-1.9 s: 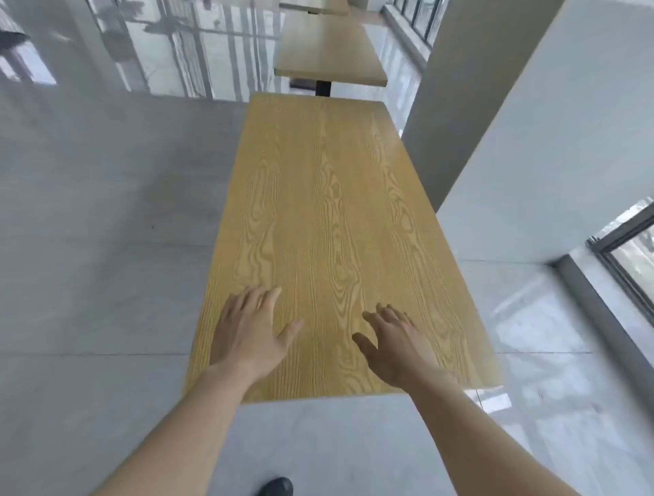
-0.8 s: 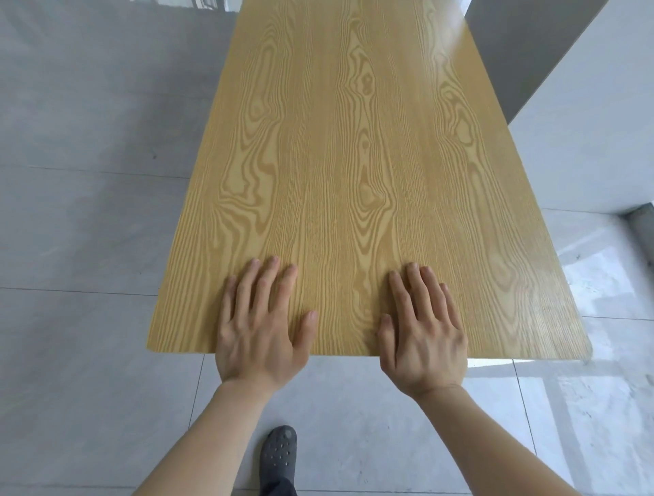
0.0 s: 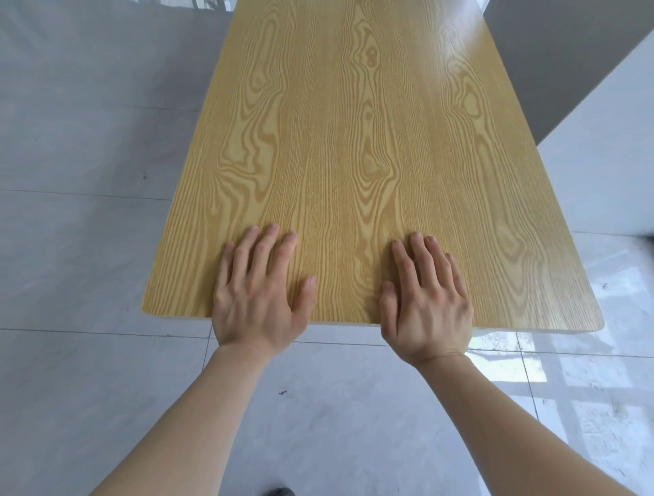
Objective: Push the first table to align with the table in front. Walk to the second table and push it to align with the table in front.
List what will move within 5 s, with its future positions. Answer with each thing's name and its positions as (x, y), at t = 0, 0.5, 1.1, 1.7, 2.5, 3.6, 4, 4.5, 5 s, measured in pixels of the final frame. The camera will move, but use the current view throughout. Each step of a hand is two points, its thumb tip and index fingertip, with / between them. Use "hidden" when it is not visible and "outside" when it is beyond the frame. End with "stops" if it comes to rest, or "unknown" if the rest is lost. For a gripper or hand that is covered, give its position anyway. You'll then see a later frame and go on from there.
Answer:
light wood-grain rectangular table: (363, 110) (362, 96) (361, 86) (364, 46) (364, 46) (364, 46) hidden hidden hidden
left hand: (307, 275)/(287, 236) (305, 253)/(287, 217) (311, 251)/(291, 213) (294, 226)/(255, 205) outside outside outside outside outside
right hand: (395, 280)/(407, 243) (391, 259)/(403, 223) (388, 258)/(401, 226) (443, 284)/(449, 238) outside outside outside outside outside

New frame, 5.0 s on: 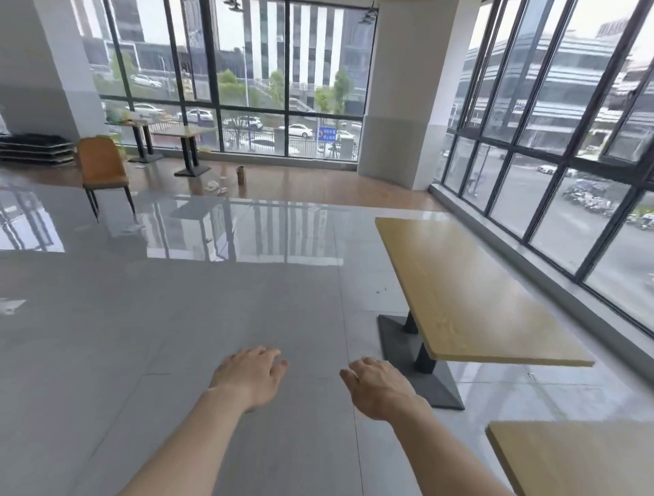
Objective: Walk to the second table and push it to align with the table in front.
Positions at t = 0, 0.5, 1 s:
left hand: (286, 358)/(281, 350) (308, 231)/(305, 233) (321, 184)/(318, 188)
right hand: (344, 369)/(351, 372) (334, 236)/(340, 243) (341, 185)/(345, 189)

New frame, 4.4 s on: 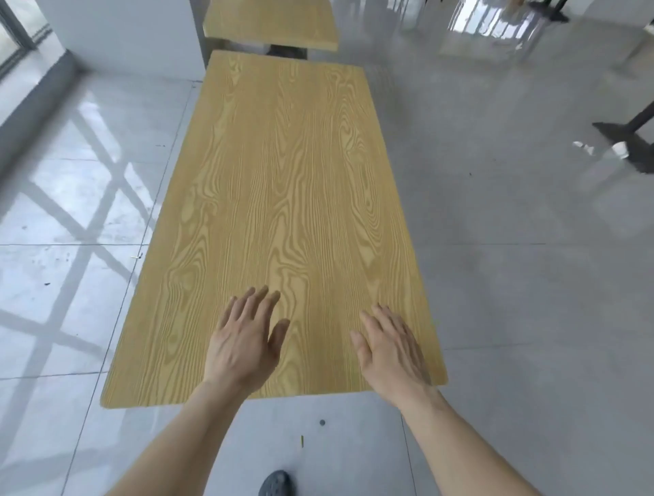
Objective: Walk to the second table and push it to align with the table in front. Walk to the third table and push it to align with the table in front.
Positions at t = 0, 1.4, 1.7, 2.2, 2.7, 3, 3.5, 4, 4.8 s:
light wood-grain rectangular table: (283, 184) (288, 195) (289, 180) (287, 160) (288, 159) (287, 158) (262, 135) stops
left hand: (285, 319)/(276, 295) (286, 323)/(281, 295) (289, 299)/(284, 275) (290, 263)/(285, 242) (289, 261)/(284, 239) (289, 259)/(284, 239) (305, 256)/(296, 245) (420, 203)/(396, 198) (521, 88)/(499, 91)
right hand: (356, 328)/(364, 308) (358, 315)/(362, 291) (357, 294)/(360, 271) (352, 260)/(356, 240) (351, 257)/(355, 237) (351, 258)/(354, 238) (358, 262)/(366, 256) (485, 212)/(480, 208) (561, 100)/(557, 105)

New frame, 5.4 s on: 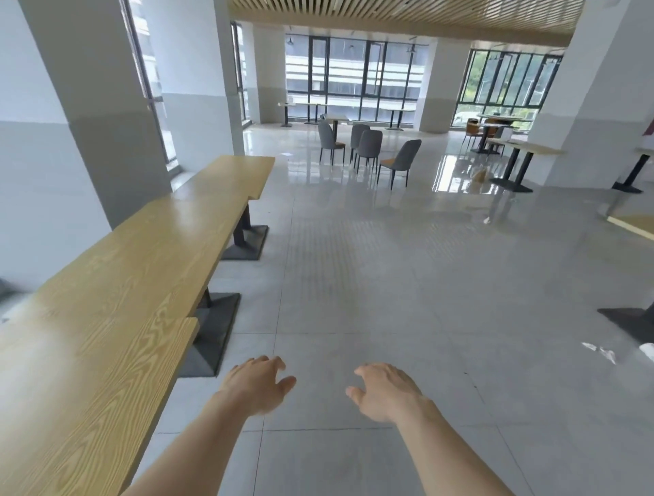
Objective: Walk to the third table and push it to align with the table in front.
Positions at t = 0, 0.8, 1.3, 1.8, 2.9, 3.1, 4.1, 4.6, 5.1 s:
light wood-grain rectangular table: (61, 419) (61, 419) (61, 419) (61, 419) outside outside outside outside outside
left hand: (295, 375)/(284, 362) (203, 279)/(195, 284) (146, 318)/(132, 329) (153, 359)/(131, 367) (125, 368)/(100, 377) (125, 368)/(102, 377) outside outside outside
right hand: (350, 387)/(362, 376) (241, 275)/(244, 273) (173, 305)/(170, 307) (165, 345)/(151, 343) (137, 349)/(121, 345) (137, 349)/(121, 346) outside outside outside

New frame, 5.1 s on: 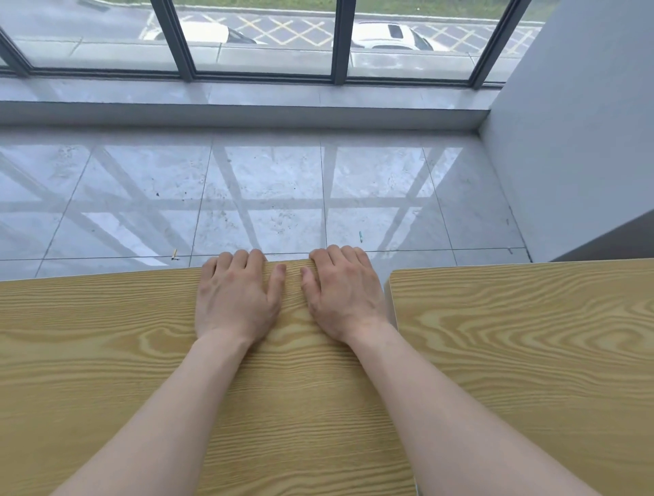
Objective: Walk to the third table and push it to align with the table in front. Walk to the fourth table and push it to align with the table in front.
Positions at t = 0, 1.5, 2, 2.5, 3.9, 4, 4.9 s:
light wood-grain rectangular table: (112, 394) (87, 396) (87, 396) (87, 396) (87, 396) (87, 396) hidden
left hand: (279, 268)/(260, 277) (250, 487)/(238, 407) outside outside unknown
right hand: (308, 266)/(317, 267) (322, 491)/(336, 430) outside outside unknown

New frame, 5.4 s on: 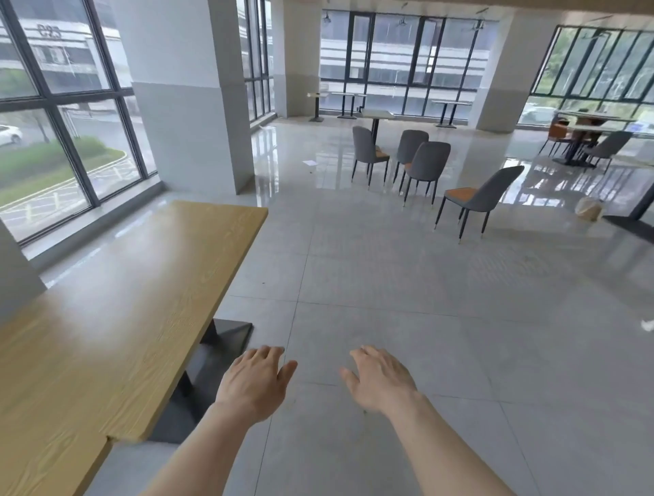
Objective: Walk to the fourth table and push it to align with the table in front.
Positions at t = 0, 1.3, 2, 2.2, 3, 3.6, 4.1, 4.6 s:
light wood-grain rectangular table: (138, 295) (138, 295) (147, 308) (145, 310) (129, 312) (153, 305) stops
left hand: (295, 360)/(285, 342) (122, 306)/(102, 316) (135, 366)/(109, 372) (134, 366)/(109, 371) (105, 361)/(79, 365) (78, 350)/(54, 355) (7, 317)/outside outside
right hand: (344, 368)/(356, 355) (148, 294)/(143, 285) (145, 352)/(133, 342) (144, 353)/(132, 342) (119, 347)/(109, 334) (102, 331)/(97, 324) (53, 302)/(47, 293) (5, 305)/(4, 296)

